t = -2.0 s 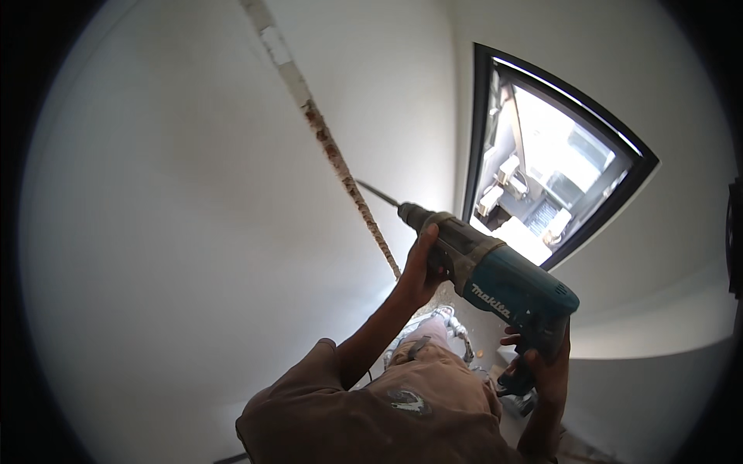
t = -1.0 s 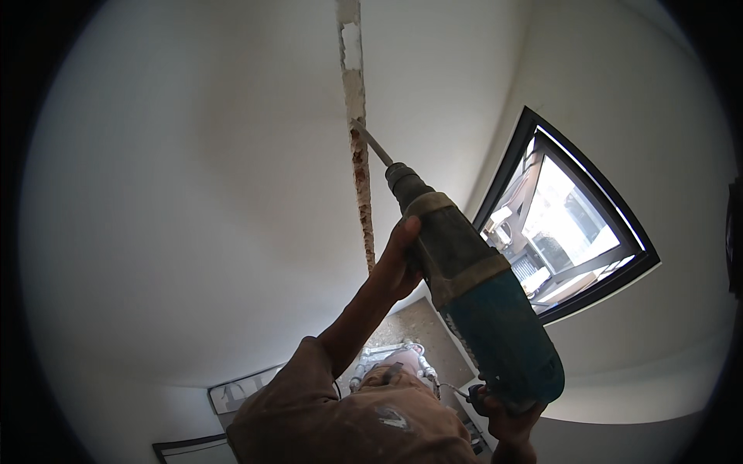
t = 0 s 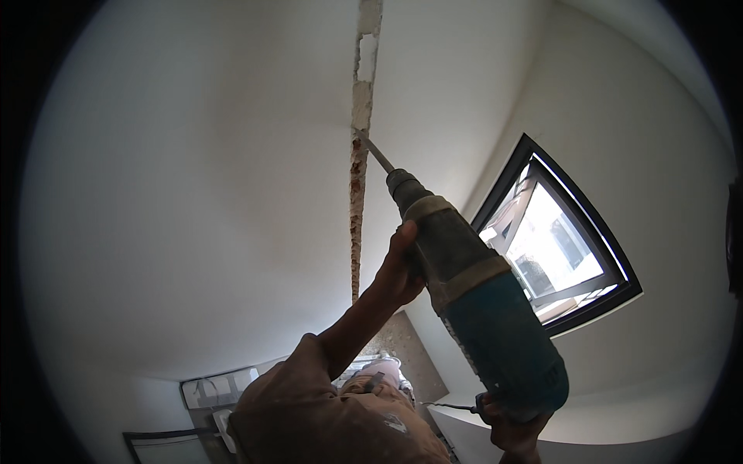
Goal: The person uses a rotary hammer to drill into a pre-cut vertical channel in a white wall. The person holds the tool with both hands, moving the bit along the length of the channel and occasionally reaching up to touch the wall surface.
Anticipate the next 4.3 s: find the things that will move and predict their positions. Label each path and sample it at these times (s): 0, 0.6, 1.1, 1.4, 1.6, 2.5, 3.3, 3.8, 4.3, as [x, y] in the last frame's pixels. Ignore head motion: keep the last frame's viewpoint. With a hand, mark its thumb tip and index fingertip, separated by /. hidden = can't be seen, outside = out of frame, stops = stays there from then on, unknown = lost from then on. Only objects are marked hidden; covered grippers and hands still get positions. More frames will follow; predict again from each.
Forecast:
teal Makita rotary hammer: [479, 296] [473, 296] [452, 304] [454, 294] [461, 303] [556, 216] [581, 239] [531, 200] [504, 31]
left hand: [402, 219]/[444, 217] [411, 227]/[440, 220] [398, 234]/[427, 228] [402, 224]/[430, 221] [403, 232]/[436, 228] [436, 148]/[482, 145] [462, 153]/[501, 154] [399, 132]/[458, 142] [369, 63]/[423, 49]
right hand: [492, 406]/[528, 367] [474, 400]/[518, 358] [443, 397]/[495, 350] [449, 390]/[496, 343] [455, 404]/[492, 359] [599, 319]/[646, 257] [634, 343]/[647, 259] [609, 325]/[661, 222] [610, 107]/[599, 46]

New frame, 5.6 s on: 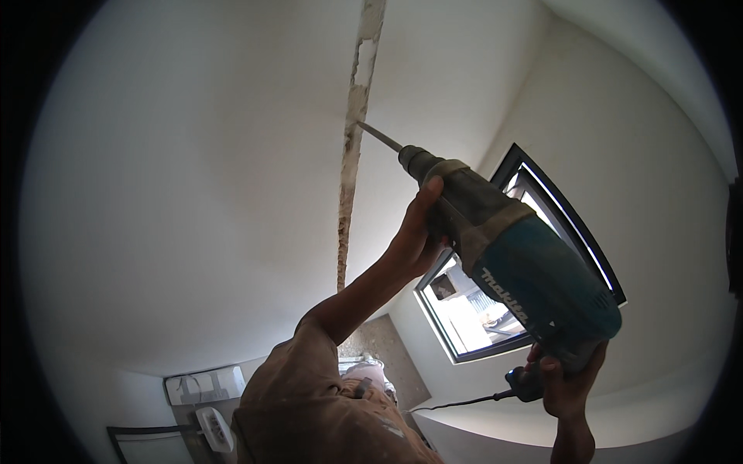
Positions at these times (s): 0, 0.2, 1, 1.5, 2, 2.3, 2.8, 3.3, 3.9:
teal Makita rotary hammer: [517, 253] [528, 224] [572, 262] [533, 232] [532, 93] [527, 48] [550, 195] [441, 418] outside
left hand: [427, 176]/[464, 184] [425, 156]/[469, 157] [471, 164]/[514, 181] [408, 146]/[464, 157] [392, 73]/[466, 78] [381, 58]/[449, 67] [407, 140]/[459, 134] [433, 380]/[439, 394] [459, 461]/[450, 448]
right hand: [542, 361]/[597, 305] [573, 334]/[629, 273] [618, 387]/[647, 308] [584, 367]/[641, 305] [610, 179]/[630, 131] [588, 82]/[592, 66] [585, 302]/[632, 206] [450, 460]/[480, 436] outside

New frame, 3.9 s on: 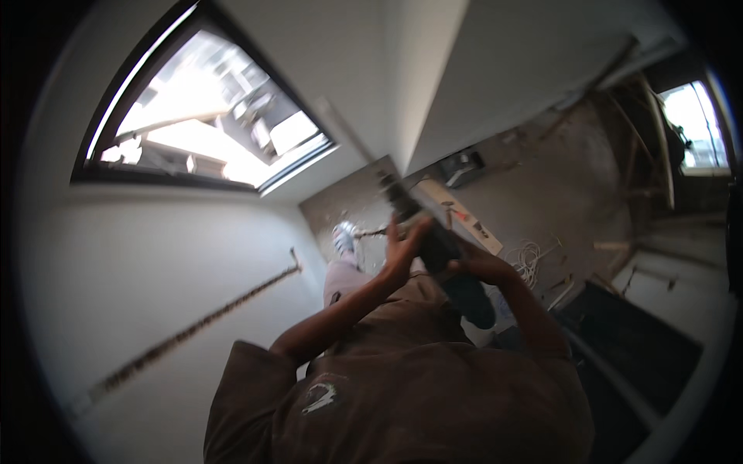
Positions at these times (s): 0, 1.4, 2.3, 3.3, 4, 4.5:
teal Makita rotary hammer: [434, 246] [450, 262] [385, 248] [350, 276] [340, 276] [291, 302]
left hand: [422, 221]/[409, 213] [325, 264]/[327, 269] [350, 226]/[368, 227] [334, 227]/[344, 227] [291, 300]/[295, 292] [243, 338]/[244, 312]
right hand: [449, 265]/[436, 235] [438, 266]/[449, 245] [377, 261]/[381, 226] [408, 286]/[396, 260] [410, 255]/[386, 234] [369, 290]/[326, 256]

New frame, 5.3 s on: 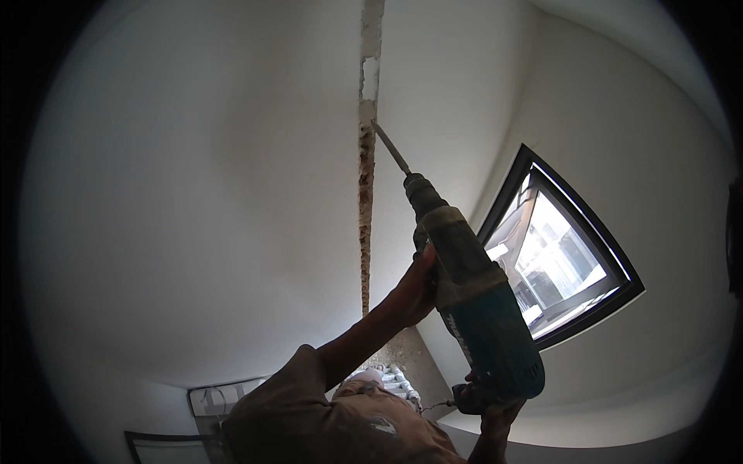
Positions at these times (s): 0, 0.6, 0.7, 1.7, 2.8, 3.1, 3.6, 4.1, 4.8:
teal Makita rotary hammer: [478, 302] [509, 256] [511, 248] [520, 58] [571, 98] [586, 156] [551, 135] [575, 156] [556, 157]
left hand: [423, 239]/[462, 240] [437, 195]/[474, 194] [436, 188]/[473, 187] [426, 66]/[481, 67] [460, 90]/[507, 98] [475, 110]/[522, 128] [446, 106]/[494, 119] [453, 121]/[501, 128] [422, 112]/[480, 114]
right hand: [490, 406]/[511, 358] [564, 375]/[560, 318] [578, 366]/[568, 309] unknown

